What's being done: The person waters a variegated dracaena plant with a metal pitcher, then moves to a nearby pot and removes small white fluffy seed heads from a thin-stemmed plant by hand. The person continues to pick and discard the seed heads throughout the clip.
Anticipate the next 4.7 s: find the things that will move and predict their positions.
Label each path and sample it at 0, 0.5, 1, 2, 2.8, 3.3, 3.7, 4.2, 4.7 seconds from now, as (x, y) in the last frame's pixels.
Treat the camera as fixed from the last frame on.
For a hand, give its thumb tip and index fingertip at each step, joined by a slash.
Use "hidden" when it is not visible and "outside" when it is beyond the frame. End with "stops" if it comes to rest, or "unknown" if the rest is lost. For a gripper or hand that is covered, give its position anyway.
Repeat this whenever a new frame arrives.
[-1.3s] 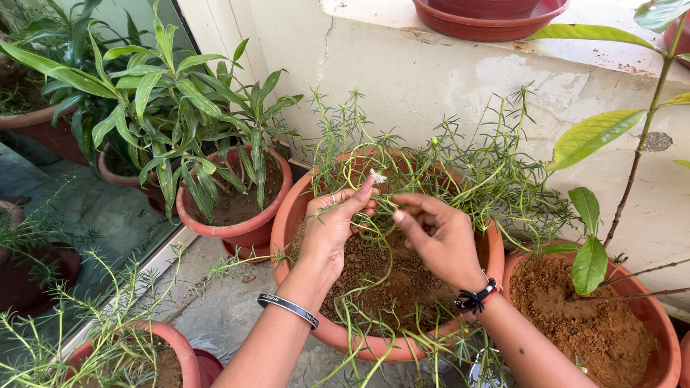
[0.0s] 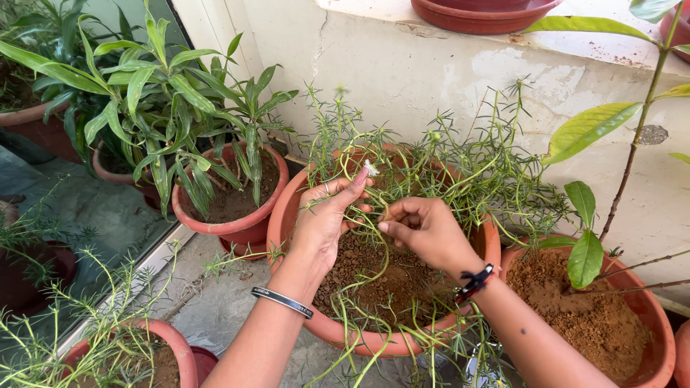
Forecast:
thin green stem with white fluffy head: (371, 169) (383, 177) stops
small dried plant piece: hidden hidden hidden hidden (403, 237) (469, 161) (562, 32) hidden hidden
left hand: (362, 177)/(369, 186) (370, 216)/(360, 216) (369, 275)/(344, 271) (371, 308)/(403, 305) (383, 246)/(390, 241) (452, 166)/(457, 158) (547, 45)/(547, 42) (523, 88)/(522, 65) (487, 172)/(483, 167)
right hand: (382, 227)/(385, 224) (438, 253)/(425, 251) (418, 266)/(414, 261) (416, 260)/(408, 253) (418, 237)/(413, 237) (493, 170)/(484, 160) (578, 55)/(573, 43) (547, 56)/(543, 38) (496, 215)/(482, 205)

